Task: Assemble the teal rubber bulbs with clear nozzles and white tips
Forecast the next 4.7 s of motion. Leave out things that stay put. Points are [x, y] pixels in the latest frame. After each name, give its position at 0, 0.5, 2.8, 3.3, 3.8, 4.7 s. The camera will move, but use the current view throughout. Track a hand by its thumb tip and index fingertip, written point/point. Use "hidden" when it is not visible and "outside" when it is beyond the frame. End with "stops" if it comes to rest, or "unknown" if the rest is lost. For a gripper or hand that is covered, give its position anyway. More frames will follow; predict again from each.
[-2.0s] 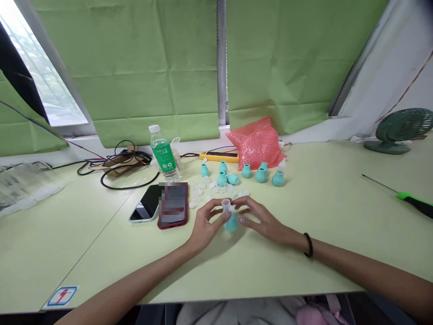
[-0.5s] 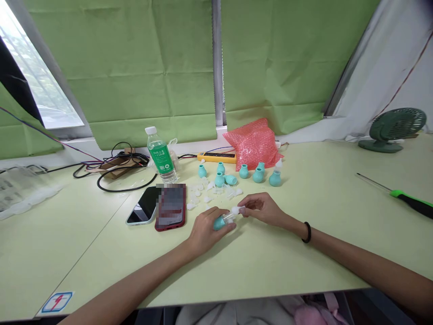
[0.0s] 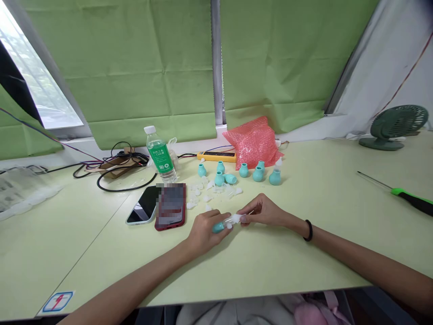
teal rubber bulb: [219, 227] [222, 233] [282, 184] stops
clear nozzle: [229, 222] [231, 227] hidden hidden [285, 175] [285, 175]
white tip: [236, 218] [237, 221] [281, 167] [284, 168] [288, 169] [288, 169]
right hand: [243, 222]/[235, 218] [244, 225]/[233, 220] [284, 162]/[287, 168] [274, 168]/[275, 168] [234, 207]/[225, 197] [233, 227]/[230, 223]

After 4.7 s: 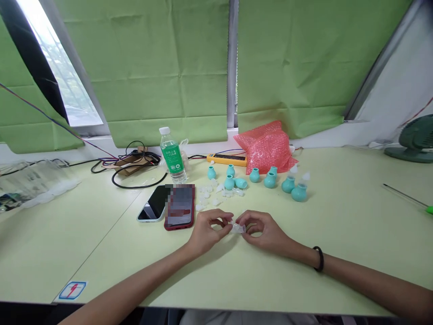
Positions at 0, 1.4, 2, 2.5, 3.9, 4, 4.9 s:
teal rubber bulb: [241, 183] [241, 183] [241, 183] [241, 183] [253, 183] [258, 193] [259, 230]
left hand: [233, 223]/[236, 218] [237, 229]/[243, 225] [235, 229]/[242, 225] [238, 230]/[243, 224] [238, 239]/[239, 223] [239, 240]/[239, 224] [241, 230]/[240, 218]
right hand: [245, 232]/[242, 227] [246, 230]/[242, 224] [246, 230]/[242, 225] [246, 230]/[243, 225] [254, 191]/[251, 177] [259, 203]/[253, 187] [260, 241]/[255, 228]

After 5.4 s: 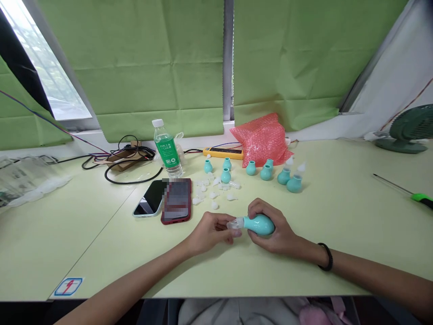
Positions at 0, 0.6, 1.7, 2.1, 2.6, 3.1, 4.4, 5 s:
teal rubber bulb: [260, 225] [255, 232] [265, 222] [265, 213] [266, 216] [268, 216] [267, 218] [269, 221]
clear nozzle: [236, 226] [240, 232] [256, 209] [259, 199] [257, 201] [257, 205] [251, 213] [253, 216]
white tip: hidden hidden hidden hidden hidden [216, 180] [241, 209] [246, 214]
left hand: [241, 232]/[242, 229] [236, 235]/[240, 225] [218, 179]/[216, 170] [215, 182]/[218, 177] [212, 182]/[215, 178] [215, 185]/[215, 179] [239, 214]/[242, 209] [244, 219]/[247, 215]
right hand: [253, 231]/[252, 221] [249, 238]/[245, 238] [256, 215]/[251, 216] [259, 199]/[253, 204] [258, 204]/[254, 208] [256, 210]/[257, 212] [253, 221]/[252, 215] [256, 224]/[254, 220]

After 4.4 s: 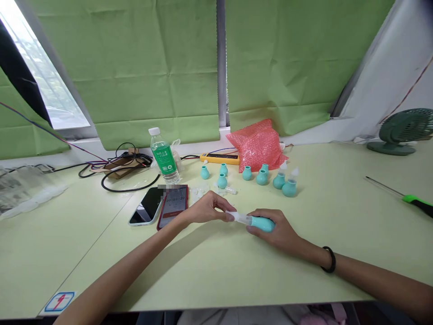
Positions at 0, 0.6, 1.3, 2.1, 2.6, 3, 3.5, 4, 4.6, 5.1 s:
teal rubber bulb: [262, 224] [264, 227] [257, 185] [250, 184] stops
clear nozzle: [246, 219] [248, 222] [250, 176] stops
clear nozzle: hidden hidden hidden hidden hidden hidden hidden hidden [223, 199] [231, 212]
white tip: [236, 216] [241, 220] [247, 169] [252, 169] stops
white tip: [227, 204] [227, 204] [227, 204] [227, 204] [230, 210] [233, 208] [237, 204] [237, 204] [238, 204] [242, 210]
left hand: [234, 221]/[237, 216] [239, 226]/[242, 221] [227, 183]/[228, 179] [217, 196]/[224, 192] [214, 200]/[219, 199] [214, 196]/[220, 192] [220, 200]/[226, 196] [216, 203]/[220, 204] [224, 203]/[225, 197] [228, 216]/[232, 210]
right hand: [248, 228]/[248, 221] [251, 230]/[249, 226] [251, 181]/[251, 180] [248, 190]/[249, 177] [235, 212]/[228, 210] [235, 212]/[231, 206] [238, 208]/[234, 202] [238, 207]/[233, 203] [239, 208]/[233, 201] [244, 214]/[238, 209]

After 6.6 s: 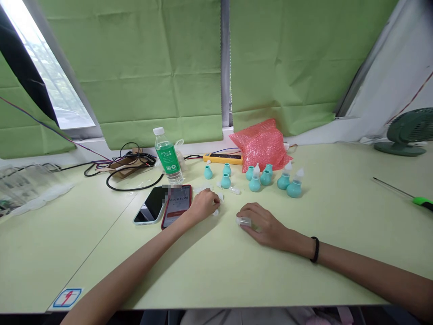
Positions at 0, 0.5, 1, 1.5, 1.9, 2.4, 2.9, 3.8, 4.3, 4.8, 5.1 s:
teal rubber bulb: [225, 181] [225, 181] [225, 181] [225, 181] [225, 181] [225, 181] [225, 181] [225, 181] [225, 180] [250, 219] [252, 221]
clear nozzle: [244, 221] [243, 221] [241, 224] [242, 221] [242, 221] [242, 218] [236, 224] [233, 219] [229, 214] [229, 209] [232, 215]
left hand: [217, 204]/[219, 205] [233, 216]/[233, 214] [235, 220]/[237, 218] [237, 222]/[240, 217] [235, 222]/[243, 216] [233, 226]/[244, 211] [235, 224]/[240, 212] [238, 223]/[233, 220] [232, 210]/[232, 202] [229, 209]/[231, 206] [232, 213]/[234, 213]
right hand: [245, 224]/[237, 220] [245, 225]/[238, 220] [245, 228]/[239, 224] [245, 226]/[241, 220] [244, 225]/[241, 219] [245, 224]/[245, 218] [246, 230]/[242, 224] [251, 200]/[247, 187] [224, 182]/[228, 180] [251, 225]/[245, 216] [249, 224]/[245, 218]

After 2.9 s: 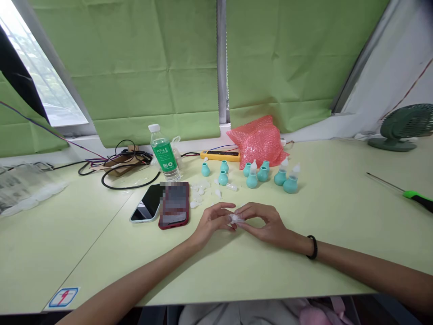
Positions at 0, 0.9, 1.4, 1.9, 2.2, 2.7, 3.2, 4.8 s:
teal rubber bulb: [223, 179] [223, 179] [222, 177] [247, 215] [248, 217] [250, 219] [253, 222] [264, 214]
clear nozzle: [233, 220] [230, 216] [226, 210] [226, 206] [229, 212] [232, 217] [236, 224] [255, 209]
left hand: [232, 220]/[237, 209] [235, 219]/[230, 217] [229, 207]/[229, 199] [226, 206]/[228, 202] [229, 209]/[231, 210] [236, 227]/[236, 213] [239, 231]/[243, 221] [215, 196]/[225, 195]
right hand: [243, 226]/[239, 220] [248, 196]/[244, 183] [221, 179]/[225, 177] [247, 221]/[242, 212] [246, 220]/[242, 215] [250, 221]/[247, 219] [250, 236]/[251, 230] [253, 220]/[252, 222]

